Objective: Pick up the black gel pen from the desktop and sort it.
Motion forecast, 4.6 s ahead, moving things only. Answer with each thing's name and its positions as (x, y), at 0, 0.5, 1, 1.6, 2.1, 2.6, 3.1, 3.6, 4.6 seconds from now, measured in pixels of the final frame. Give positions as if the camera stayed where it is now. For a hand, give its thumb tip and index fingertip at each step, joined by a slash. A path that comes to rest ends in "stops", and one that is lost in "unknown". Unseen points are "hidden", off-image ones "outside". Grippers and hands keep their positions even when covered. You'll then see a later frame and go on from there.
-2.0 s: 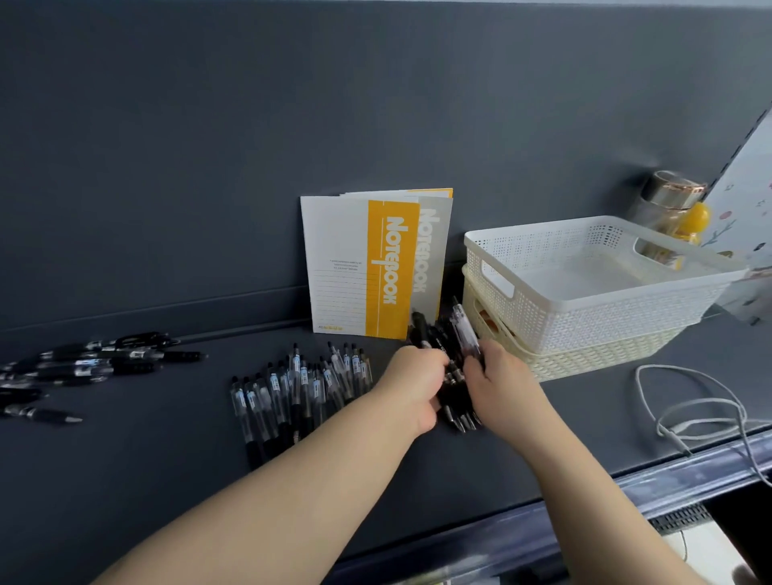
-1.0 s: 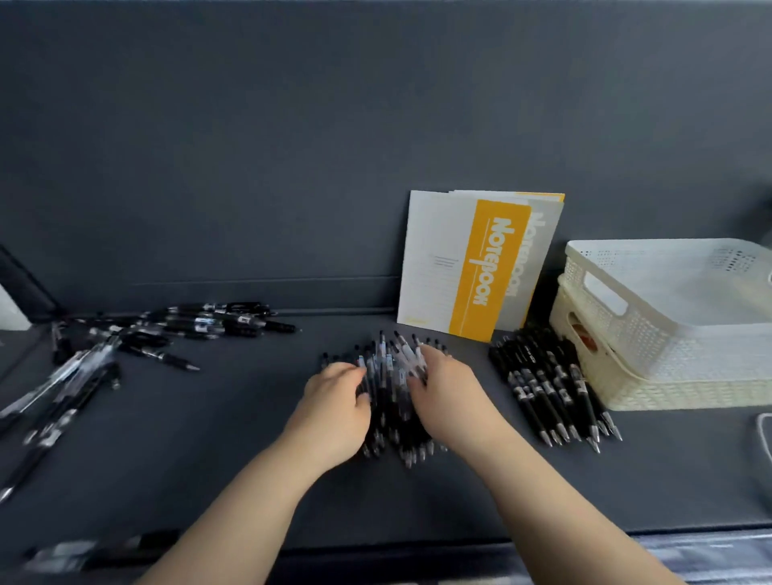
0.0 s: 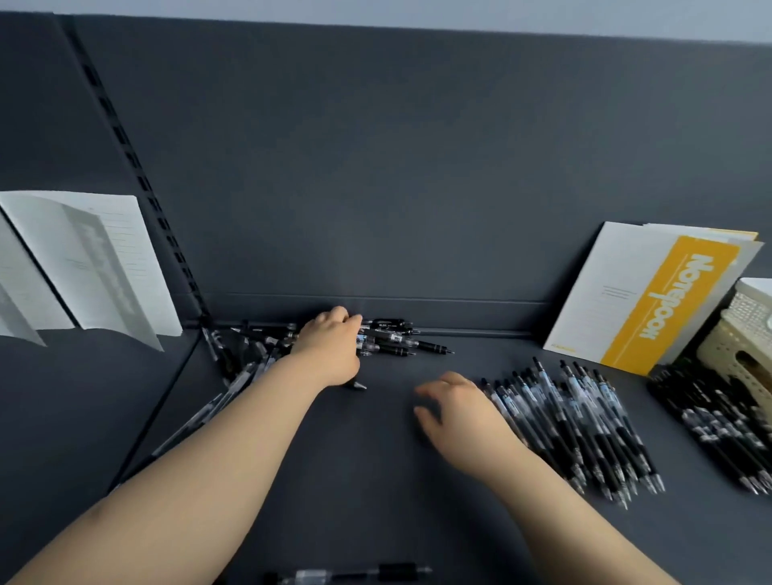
handful of mixed gel pens: (376, 338) (377, 350) (372, 320) (452, 401) (492, 404) (519, 418) (585, 446) (535, 437) (505, 426)
few clear gel pens: hidden hidden hidden (524, 414) (557, 422) (604, 406) (627, 404) (634, 402) hidden
left hand: (352, 351)/(357, 316) (356, 346)/(365, 328) (386, 315)/(391, 301) (467, 374)/(483, 366) (503, 359)/(519, 375) (555, 388)/(564, 407) (663, 450)/(651, 442) (586, 423)/(587, 423) (547, 411)/(560, 412)
right hand: (416, 400)/(410, 380) (427, 399)/(420, 383) (432, 375)/(431, 345) (513, 406)/(506, 403) (534, 447)/(533, 431) (591, 426)/(590, 422) (620, 406)/(609, 406) (615, 399)/(630, 425) (550, 381)/(543, 395)

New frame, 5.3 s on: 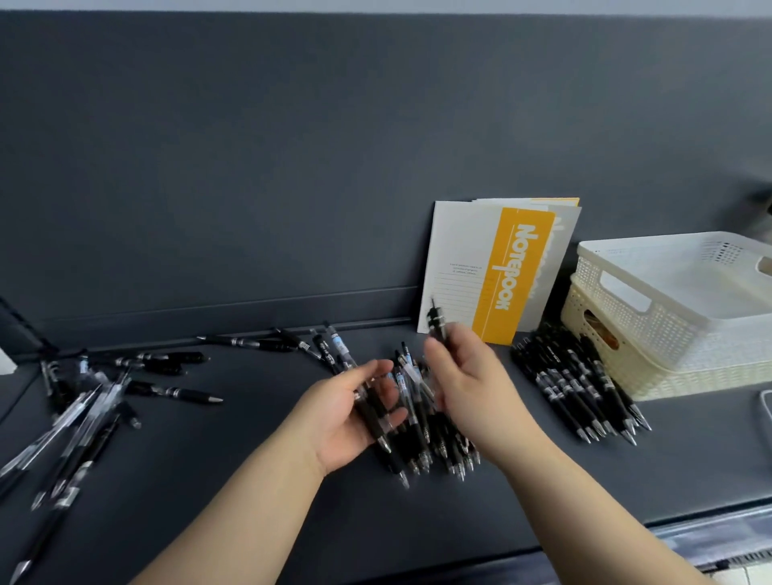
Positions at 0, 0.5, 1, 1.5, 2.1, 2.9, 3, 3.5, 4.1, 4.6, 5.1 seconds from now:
handful of mixed gel pens: (367, 404) (406, 403) (387, 439) (404, 416) hidden hidden hidden hidden hidden hidden hidden
few black gel pens: (444, 344) (435, 368) (478, 380) (454, 372) (539, 366) (552, 368) hidden hidden hidden hidden hidden
handful of mixed gel pens: (75, 449) (75, 449) (75, 449) (75, 449) (75, 449) (75, 449) (75, 449) (75, 449) (59, 441) (56, 423) (182, 420)
pair of black gel pens: (271, 344) (271, 344) (271, 344) (271, 344) (271, 344) (271, 344) (271, 344) (271, 344) (252, 344) (249, 343) (285, 366)
left hand: (382, 362)/(398, 368) (412, 369)/(434, 364) (398, 393)/(407, 407) (404, 380)/(406, 366) (442, 393)/(421, 378) (447, 386)/(436, 368) (431, 382)/(428, 365) (232, 410)/(234, 383) (103, 431)/(54, 391) (80, 406)/(56, 356) (213, 368)/(231, 352)
right hand: (424, 338)/(433, 361) (421, 387)/(422, 394) (474, 399)/(485, 406) (457, 392)/(468, 401) (540, 384)/(533, 375) (574, 372)/(554, 349) (523, 366)/(502, 345) (335, 358)/(331, 352) (254, 355)/(244, 331) (228, 362)/(232, 369) (249, 361)/(256, 392)

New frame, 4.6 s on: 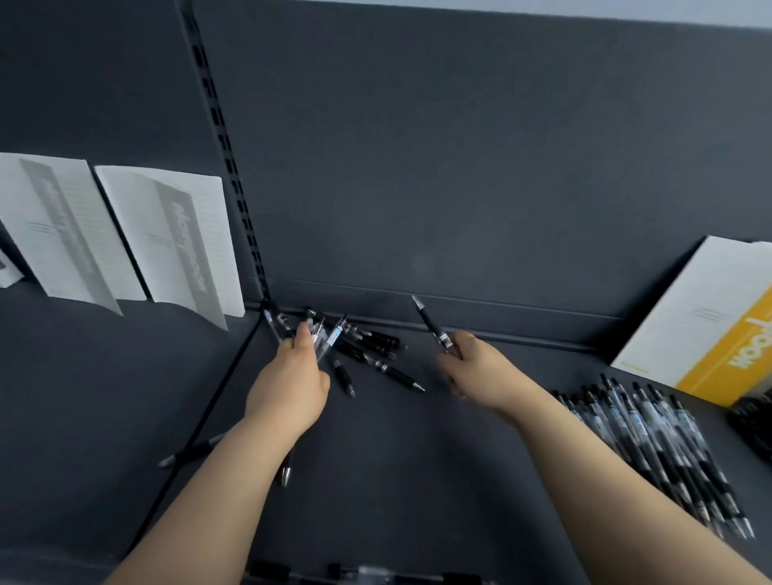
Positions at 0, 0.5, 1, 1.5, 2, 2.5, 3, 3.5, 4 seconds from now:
handful of mixed gel pens: (308, 374) (443, 406) (608, 465) (760, 511) outside outside (759, 496) (739, 457) (745, 457)
pair of black gel pens: (444, 338) (506, 373) (613, 403) outside outside outside outside hidden hidden
black gel pen: hidden hidden hidden hidden hidden hidden hidden (769, 487) outside
left hand: (317, 362)/(300, 313) (462, 361)/(473, 349) (641, 416)/(650, 405) outside outside outside (770, 442)/(771, 435) (736, 410)/(751, 398) (748, 413)/(760, 404)
right hand: (444, 354)/(447, 362) (502, 364)/(500, 395) (646, 426)/(633, 412) outside outside outside outside (760, 486)/(766, 503) outside

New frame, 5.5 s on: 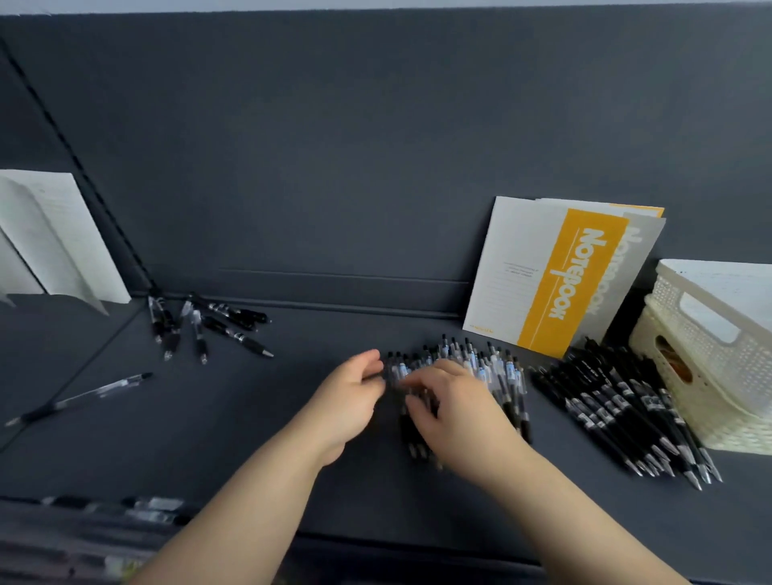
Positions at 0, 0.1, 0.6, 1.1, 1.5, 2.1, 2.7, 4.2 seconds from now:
clear gel pen with black grip: (80, 399) (80, 399) (80, 399) (141, 388) (164, 396) (158, 466) (171, 377) (238, 373)
clear gel pen with black grip: hidden hidden (156, 502) (154, 507) (188, 460) (222, 420) (227, 407) (229, 372)
clear gel pen with black grip: hidden hidden (0, 507) (0, 507) (0, 507) (0, 507) (60, 403) (154, 363)
black gel pen: (171, 332) (171, 332) (171, 332) (171, 332) (171, 332) (171, 332) (171, 332) (143, 331)
left hand: (380, 379)/(378, 347) (345, 385)/(353, 355) (132, 393)/(148, 367) (107, 387)/(124, 383) (143, 389)/(149, 388) (112, 508)/(122, 491) (147, 406)/(131, 402) (122, 327)/(157, 321)
right hand: (407, 386)/(395, 371) (368, 389)/(358, 376) (129, 510)/(140, 487) (135, 510)/(140, 487) (176, 457)/(178, 449) (209, 410)/(216, 403) (214, 367)/(208, 370) (224, 338)/(217, 344)

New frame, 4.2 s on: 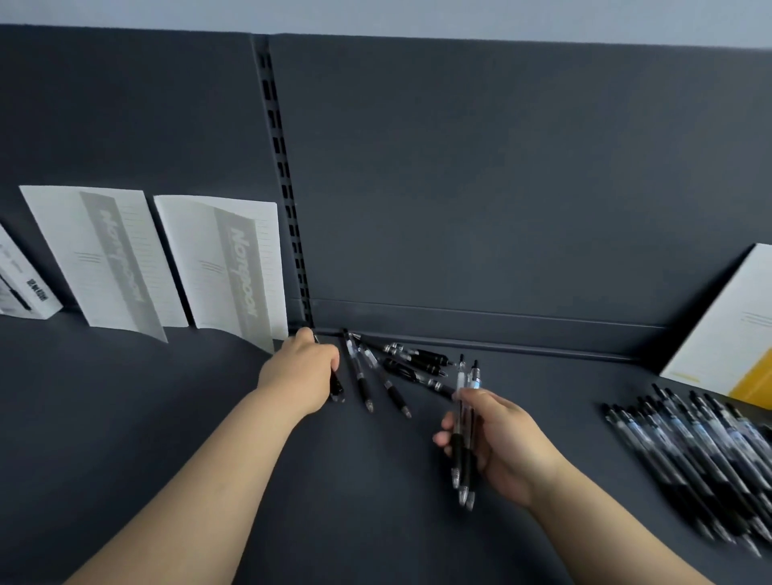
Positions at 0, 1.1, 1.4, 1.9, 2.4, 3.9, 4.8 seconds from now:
clear gel pen with black grip: (472, 432) (681, 491) outside (742, 457) (753, 454) hidden hidden
black gel pen: (328, 374) (666, 491) (662, 438) (651, 462) (683, 457) hidden hidden
left hand: (307, 370)/(336, 362) (634, 461)/(665, 447) (664, 415)/(682, 405) (655, 438)/(670, 437) (683, 430)/(700, 429) outside outside
right hand: (458, 391)/(449, 398) (629, 455)/(620, 457) (757, 440)/(758, 458) (743, 441)/(734, 425) (762, 434)/(738, 415) outside outside/(767, 454)

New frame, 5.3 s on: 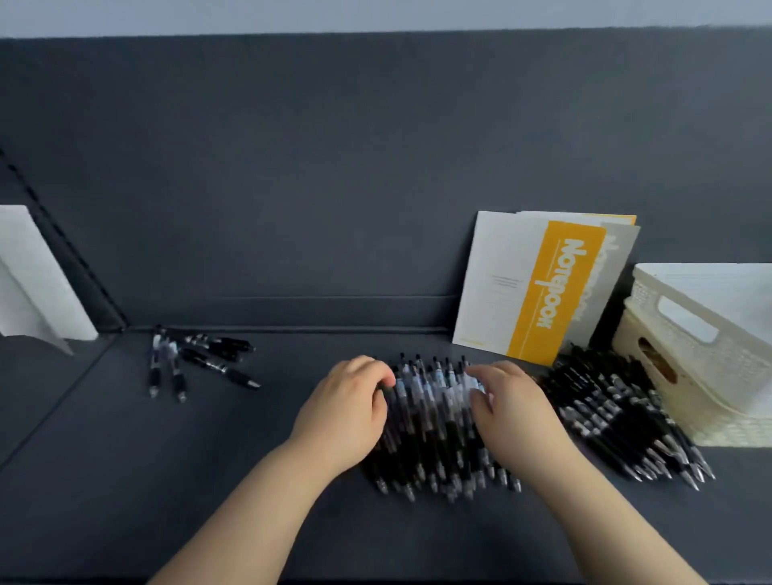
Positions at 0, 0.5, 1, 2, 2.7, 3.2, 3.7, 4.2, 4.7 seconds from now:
pile of clear gel pens: (437, 425) (409, 418) stops
pair of clear gel pens: (166, 367) (159, 364) (153, 375) (199, 401) (348, 426) (342, 426) hidden hidden hidden
small bunch of black gel pens: (217, 355) (217, 355) (199, 353) (259, 394) (431, 413) (416, 420) (348, 437) (363, 434) (518, 439)
left hand: (382, 379)/(398, 373) (159, 384)/(170, 352) (126, 372)/(158, 345) (192, 389)/(205, 367) (352, 407)/(342, 398) (343, 407)/(340, 376) (332, 399)/(344, 426) (319, 399)/(331, 384) (450, 438)/(501, 414)
right hand: (473, 382)/(462, 360) (245, 382)/(238, 368) (190, 364)/(201, 328) (230, 412)/(229, 410) (401, 420)/(408, 424) (393, 405)/(404, 437) (324, 417)/(333, 449) (357, 405)/(332, 436) (496, 424)/(491, 431)

